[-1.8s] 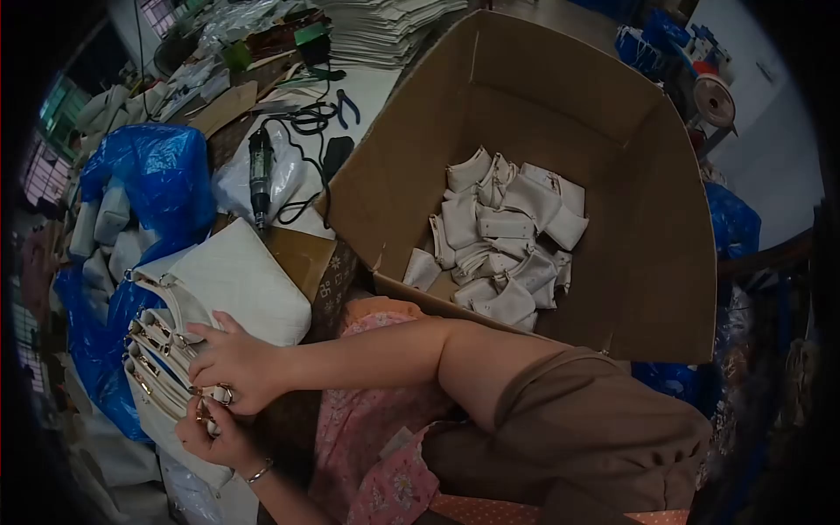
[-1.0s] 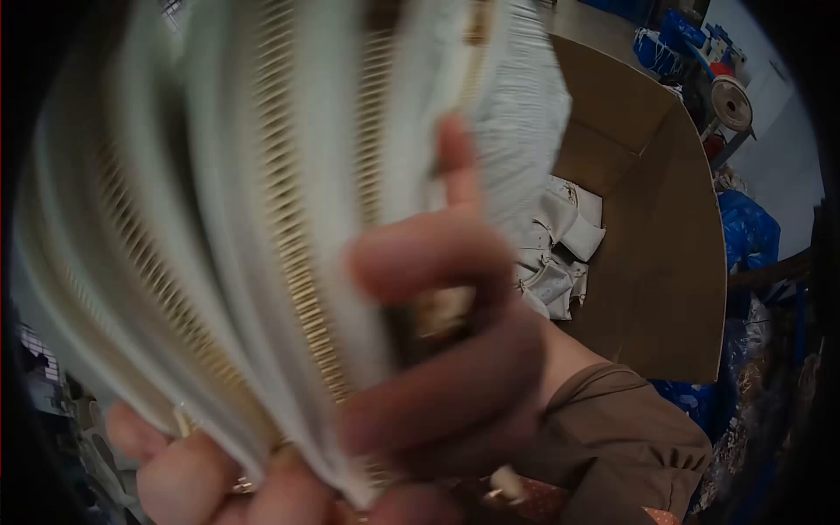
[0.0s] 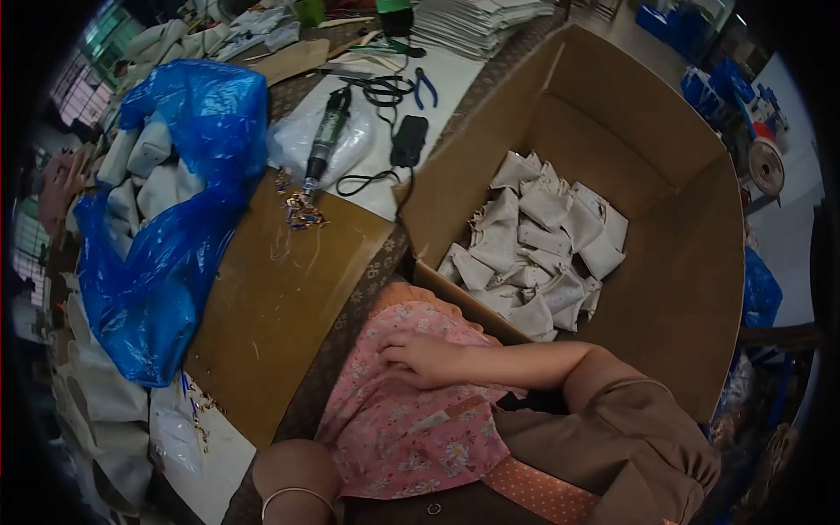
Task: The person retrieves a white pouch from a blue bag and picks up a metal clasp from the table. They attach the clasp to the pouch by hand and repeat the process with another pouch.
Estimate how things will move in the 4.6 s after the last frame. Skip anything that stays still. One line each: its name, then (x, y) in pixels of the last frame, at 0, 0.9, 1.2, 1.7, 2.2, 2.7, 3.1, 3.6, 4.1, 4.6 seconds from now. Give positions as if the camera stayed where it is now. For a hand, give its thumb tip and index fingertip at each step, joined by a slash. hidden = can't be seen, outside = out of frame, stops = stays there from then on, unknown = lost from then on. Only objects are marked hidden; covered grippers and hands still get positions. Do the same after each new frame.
large blue plastic bag of pouches: (164, 210) (126, 255) (138, 250) (142, 248) (139, 252) (132, 271) (147, 257) (151, 250) (150, 247) (152, 242)
white open-top bag shell: hidden (93, 336) (93, 336) (93, 336) (93, 336) (93, 336) (93, 336) (93, 336) (92, 318) (79, 315)
white open-top bag shell: hidden (105, 389) (105, 389) (105, 389) (105, 389) (105, 389) (105, 389) (95, 367) (85, 352) (82, 377)
white open-top bag shell: hidden (103, 430) (103, 430) (103, 430) (103, 430) (103, 430) (103, 430) (95, 403) (102, 457) (102, 457)
white zippered pouch with gold rings: hidden hidden hidden (164, 255) (163, 258) (157, 262) (173, 253) (174, 246) (173, 237) (177, 234)
left hand: (294, 514)/(279, 494) (167, 335)/(157, 327) (187, 316)/(172, 308) (187, 312)/(166, 313) (184, 330)/(172, 329) (182, 338)/(169, 334) (130, 406)/(127, 444) (119, 383)/(101, 410) (107, 352)/(104, 351) (115, 355)/(106, 351)
right hand: (396, 377)/(386, 369) (189, 327)/(195, 316) (186, 309)/(178, 298) (195, 293)/(192, 277) (179, 290)/(183, 290) (167, 263)/(170, 261) (186, 270)/(192, 254) (189, 269)/(191, 246) (182, 257)/(186, 234) (188, 254)/(191, 234)

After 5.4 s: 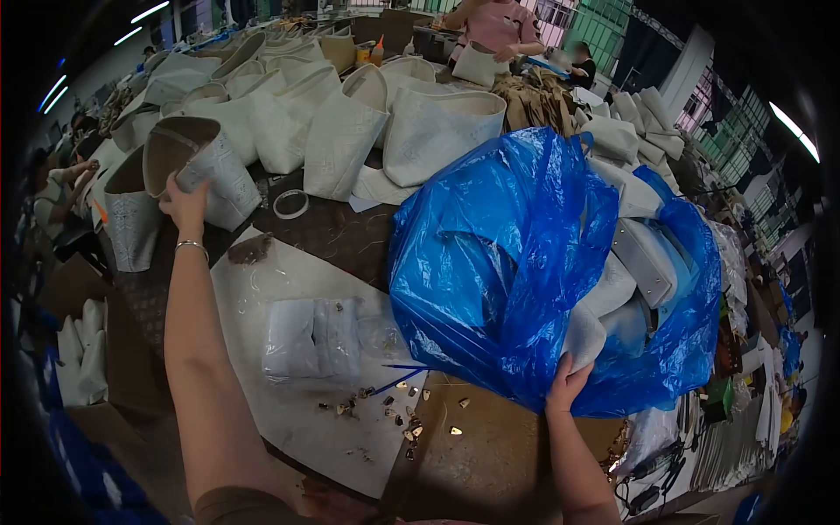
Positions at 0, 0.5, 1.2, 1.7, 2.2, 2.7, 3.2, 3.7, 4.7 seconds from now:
large blue plastic bag of pouches: (551, 276) (553, 270) (555, 272) (560, 273) (565, 277) (568, 288) stops
white embossed open-top bag shell: (203, 171) (276, 151) (327, 165) (312, 208) stops
white zippered pouch with gold rings: (584, 335) (583, 333) (579, 335) (578, 335) (650, 369) (561, 523) outside outside outside
green and black electric screwdriver: (656, 469) (656, 469) (656, 469) (656, 469) (656, 469) (656, 469) (657, 465) (673, 453) (658, 488)
left hand: (205, 179)/(170, 174) (317, 243)/(330, 208) (353, 173)/(320, 134) (582, 441)/(593, 395) (537, 395)/(517, 355) (556, 477)/(572, 438) outside outside outside/(540, 518)
right hand: (568, 355)/(581, 347) (568, 355)/(582, 346) (567, 353)/(583, 346) (566, 353)/(578, 345) (630, 420)/(626, 405) outside (620, 485)/(623, 478) (653, 468)/(666, 466) (606, 483)/(611, 478)

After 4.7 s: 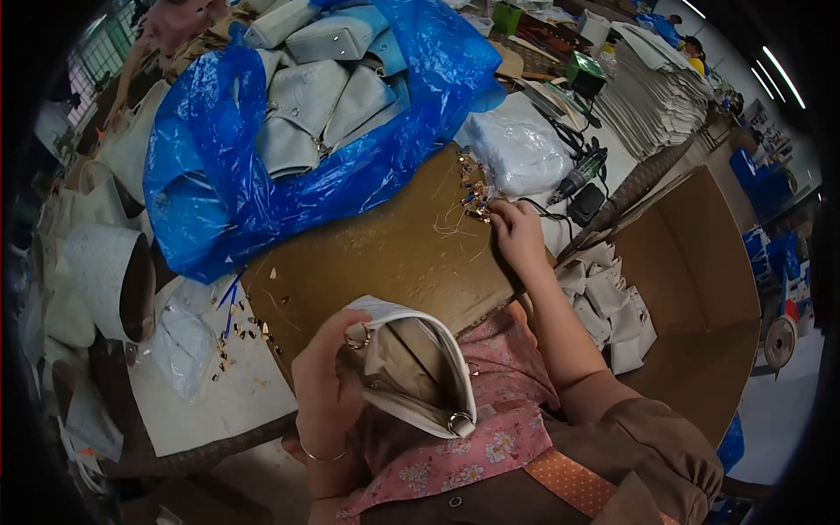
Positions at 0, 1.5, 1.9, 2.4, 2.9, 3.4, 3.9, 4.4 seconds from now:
white zippered pouch with gold rings: (409, 367) (398, 400) (399, 400) (387, 401) (375, 410) (363, 414) (367, 414) (379, 419)
small gold metal clasp: (484, 213) hidden (384, 324) (363, 353) (340, 380) (315, 383) (317, 386) (335, 393)
left hand: (333, 358)/(343, 308) (366, 386)/(360, 370) (355, 371)/(359, 361) (349, 356)/(342, 356) (333, 377)/(329, 377) (305, 387)/(305, 381) (308, 385)/(307, 380) (337, 400)/(324, 390)
right hand: (493, 216)/(495, 206) (405, 342)/(389, 334) (398, 336)/(373, 315) (370, 361)/(354, 344) (354, 360)/(326, 353) (339, 365)/(330, 364) (342, 378)/(332, 380) (345, 379)/(325, 375)

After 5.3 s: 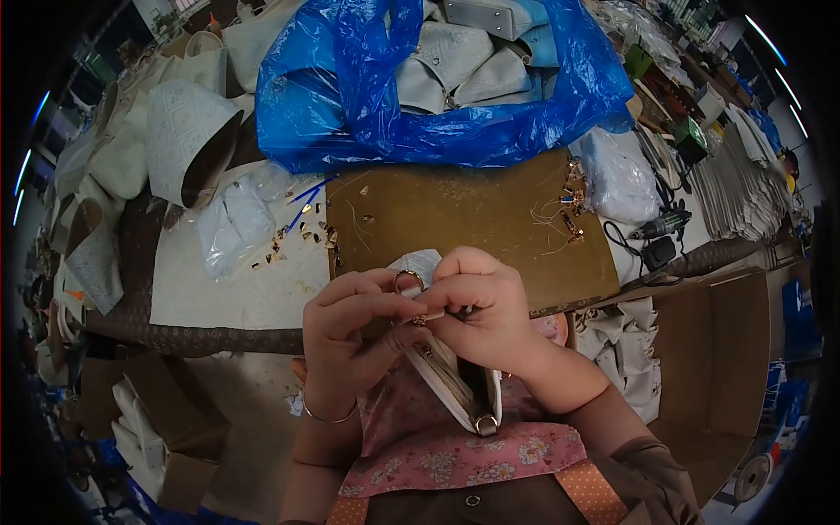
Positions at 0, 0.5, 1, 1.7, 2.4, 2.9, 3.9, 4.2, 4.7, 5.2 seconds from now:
white zippered pouch with gold rings: (453, 367) (450, 372) (460, 368) (471, 371) (481, 364) (468, 347) (433, 350) (423, 315) (473, 204) (411, 196)
small gold metal clasp: (417, 320) (410, 323) (423, 314) (443, 314) (436, 303) (431, 295) (424, 295) (452, 372) (466, 285) (441, 297)
left hand: (423, 327)/(414, 305) (426, 335)/(414, 313) (434, 324)/(422, 306) (445, 325)/(440, 313) (446, 332)/(444, 318) (438, 299)/(436, 282) (378, 245)/(379, 248) (386, 244)/(379, 226) (493, 326)/(449, 248) (464, 273)/(441, 228)
right hand: (427, 314)/(419, 307) (424, 319)/(419, 311) (433, 310)/(430, 305) (446, 308)/(442, 299) (444, 311)/(444, 309) (443, 292)/(438, 285) (431, 319)/(424, 311) (442, 385)/(444, 371) (471, 280)/(475, 264) (450, 297)/(448, 287)

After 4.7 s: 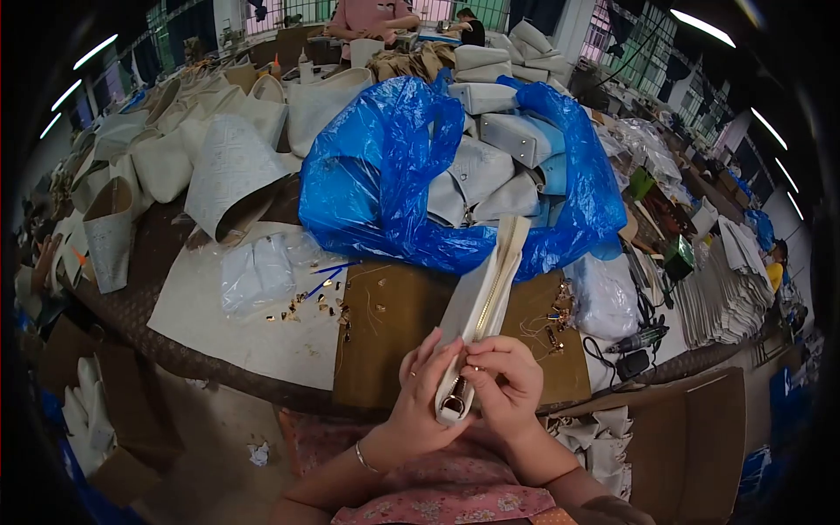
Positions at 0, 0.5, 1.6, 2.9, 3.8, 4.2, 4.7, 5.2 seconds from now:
white zippered pouch with gold rings: (478, 315) (430, 300) (407, 305) (427, 314) (233, 258) (179, 300) stops
small gold metal clasp: (462, 374) (441, 380) (423, 377) (421, 389) (238, 357) hidden hidden hidden
left hand: (475, 410)/(454, 345) (458, 366)/(449, 329) (442, 364)/(427, 351) (446, 384)/(449, 358) (240, 336)/(246, 331) (214, 346)/(200, 320) (342, 506)/(379, 453) (334, 454)/(347, 400)
right hand: (466, 371)/(472, 359) (447, 382)/(448, 374) (430, 436)/(423, 420) (432, 394)/(438, 390) (462, 348)/(466, 346) (461, 349)/(463, 347) stops

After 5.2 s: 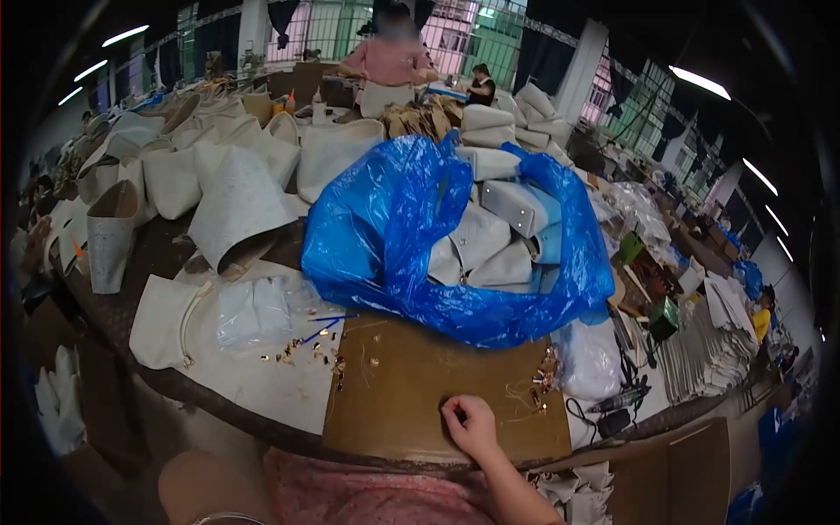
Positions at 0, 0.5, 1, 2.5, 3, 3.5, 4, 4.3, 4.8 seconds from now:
white zippered pouch with gold rings: hidden hidden hidden (468, 460) (433, 489) (428, 462) (401, 422) (443, 418) (448, 475)
small gold metal clasp: hidden hidden hidden hidden hidden (538, 406) (523, 417) (496, 421) (477, 422)
left hand: (349, 496)/(365, 450) (352, 473)/(363, 436) (374, 426)/(377, 421) (379, 438)/(389, 382) (430, 461)/(464, 459) (402, 410)/(429, 385) (354, 397)/(345, 357) (407, 451)/(382, 402) (427, 441)/(454, 403)
right hand: (447, 410)/(451, 408) (447, 412)/(451, 410) (465, 343)/(465, 331) (507, 419)/(514, 414) (485, 418)/(485, 412) (542, 397)/(544, 394) (529, 413)/(518, 408) (510, 412)/(494, 414) (482, 422)/(474, 415)

